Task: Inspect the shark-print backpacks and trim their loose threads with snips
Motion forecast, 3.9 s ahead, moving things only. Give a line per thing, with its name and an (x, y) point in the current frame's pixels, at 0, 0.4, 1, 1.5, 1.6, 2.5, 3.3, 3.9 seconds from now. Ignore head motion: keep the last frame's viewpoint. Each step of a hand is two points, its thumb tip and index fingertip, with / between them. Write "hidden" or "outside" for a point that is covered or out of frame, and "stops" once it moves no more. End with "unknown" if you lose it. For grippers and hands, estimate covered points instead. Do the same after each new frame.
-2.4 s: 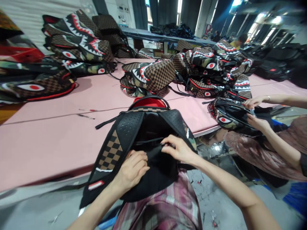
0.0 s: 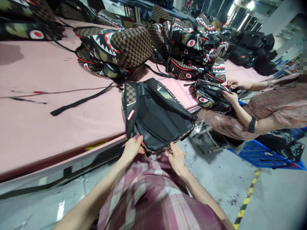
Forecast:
shark-print checkered backpack: (156, 116) (152, 119) (142, 124) (145, 123) (146, 126) (141, 123) (139, 124) (141, 126)
small black thread snips: (170, 151) (156, 159) hidden hidden hidden (191, 134) (187, 132) (176, 144)
right hand: (167, 150)/(166, 143) (155, 158)/(150, 158) (179, 140)/(181, 140) (182, 128)/(179, 133) (181, 128)/(179, 133) (185, 132)/(186, 132) (184, 127)/(188, 130) (170, 147)/(175, 147)

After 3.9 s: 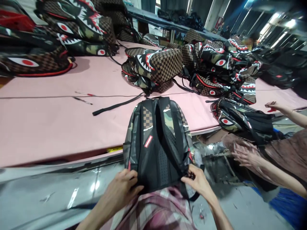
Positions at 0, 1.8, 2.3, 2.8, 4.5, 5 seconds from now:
shark-print checkered backpack: (158, 144) hidden hidden hidden (19, 116) (19, 116)
shark-print checkered backpack: (157, 64) (157, 64) (157, 64) (161, 60) (135, 150) (138, 143)
small black thread snips: (191, 175) hidden (177, 145) (182, 126) (164, 118) (166, 115)

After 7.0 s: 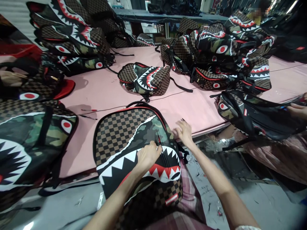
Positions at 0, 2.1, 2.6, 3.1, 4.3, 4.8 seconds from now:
shark-print checkered backpack: (138, 160) (149, 126) (149, 128) (133, 173) (141, 187) (141, 177)
left hand: (160, 145)/(156, 148) (162, 134)/(160, 134) unknown

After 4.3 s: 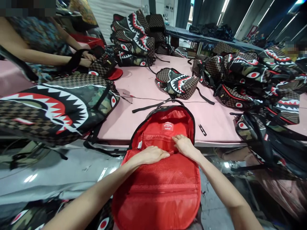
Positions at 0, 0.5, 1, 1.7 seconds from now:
shark-print checkered backpack: (161, 166) (162, 159) (162, 156) (164, 156)
left hand: (169, 154)/(167, 160) (170, 149)/(168, 156) (170, 146)/(170, 151) (164, 140)/(163, 139)
right hand: (175, 145)/(172, 139) (177, 108)/(174, 109) (176, 122)/(173, 121) (202, 125)/(201, 126)

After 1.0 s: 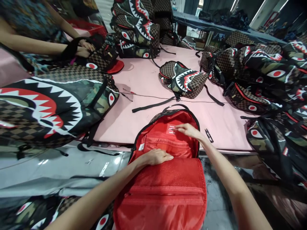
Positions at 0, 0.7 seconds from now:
left hand: (172, 156)/(172, 160) (166, 149)/(165, 146)
right hand: (180, 128)/(177, 126) (209, 130)/(208, 131)

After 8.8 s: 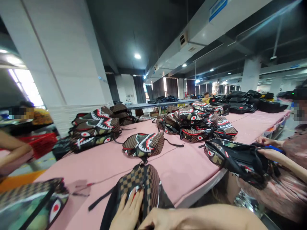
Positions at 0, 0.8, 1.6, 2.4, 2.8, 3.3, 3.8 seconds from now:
shark-print checkered backpack: (137, 195) outside (151, 226) (152, 221) (149, 222) (154, 220) (155, 220)
left hand: (137, 215)/(144, 194) outside outside outside unknown

